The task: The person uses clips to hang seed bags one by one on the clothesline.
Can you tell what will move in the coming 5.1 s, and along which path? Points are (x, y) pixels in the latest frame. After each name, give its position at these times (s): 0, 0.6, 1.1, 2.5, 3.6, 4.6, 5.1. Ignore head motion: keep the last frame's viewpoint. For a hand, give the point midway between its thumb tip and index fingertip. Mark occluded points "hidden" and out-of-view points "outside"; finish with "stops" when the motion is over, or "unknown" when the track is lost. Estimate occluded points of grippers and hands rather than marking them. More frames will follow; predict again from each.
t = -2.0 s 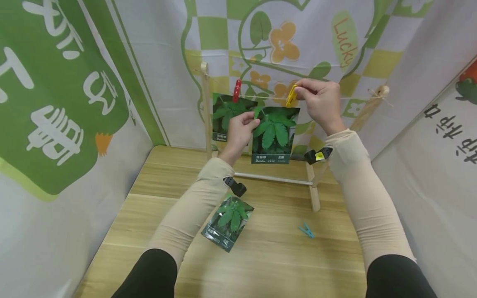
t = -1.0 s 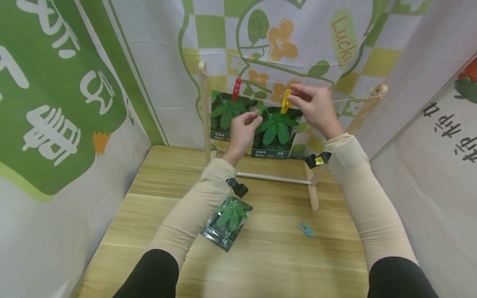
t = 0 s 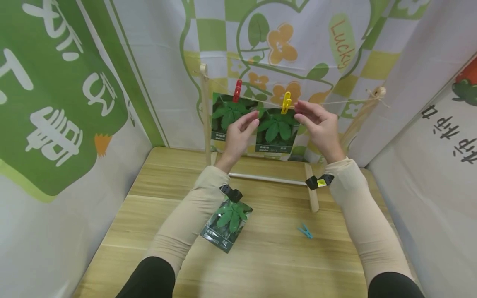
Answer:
left hand: (251, 117) (244, 125) (238, 137) (229, 166) (227, 181) (226, 192) (226, 199)
right hand: (289, 110) (288, 127) (290, 139) (292, 171) (291, 192) (290, 205) (291, 212)

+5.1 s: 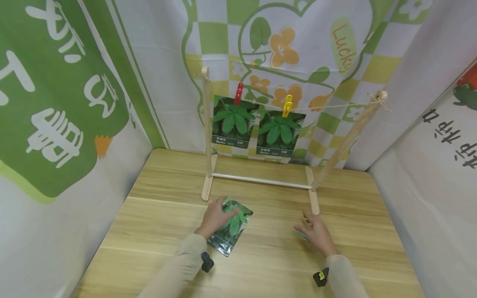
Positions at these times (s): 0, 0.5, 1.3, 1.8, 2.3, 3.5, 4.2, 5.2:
green seed bag: (230, 227) (230, 227) (232, 228) (234, 227) (232, 230) (231, 226) (234, 219) (239, 203)
blue clip: (305, 236) (306, 230) (305, 228) (305, 229) (304, 229) (304, 228) (308, 220) (318, 200)
left hand: (226, 201) (225, 207) (229, 214) (226, 209) (222, 209) (219, 206) (219, 198) (222, 186)
right hand: (292, 215) (291, 221) (290, 223) (291, 225) (290, 225) (292, 226) (296, 211) (308, 194)

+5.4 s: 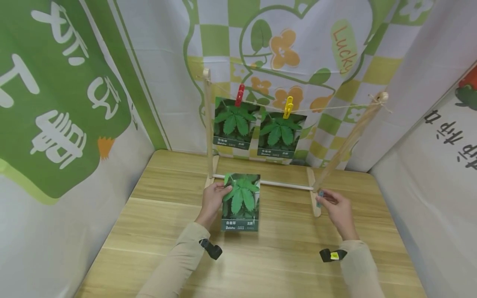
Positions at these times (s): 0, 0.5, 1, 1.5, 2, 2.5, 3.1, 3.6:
green seed bag: (241, 202) (244, 193) (249, 185) (254, 175) (259, 168) (266, 159) (280, 154) (298, 154)
blue clip: (320, 197) (323, 188) (326, 178) (331, 167) (336, 151) (339, 137) (342, 121) (347, 103)
left hand: (224, 185) (226, 177) (231, 167) (235, 158) (239, 151) (246, 144) (259, 141) (275, 141)
right hand: (311, 192) (314, 183) (317, 172) (320, 163) (327, 148) (329, 133) (334, 118) (340, 97)

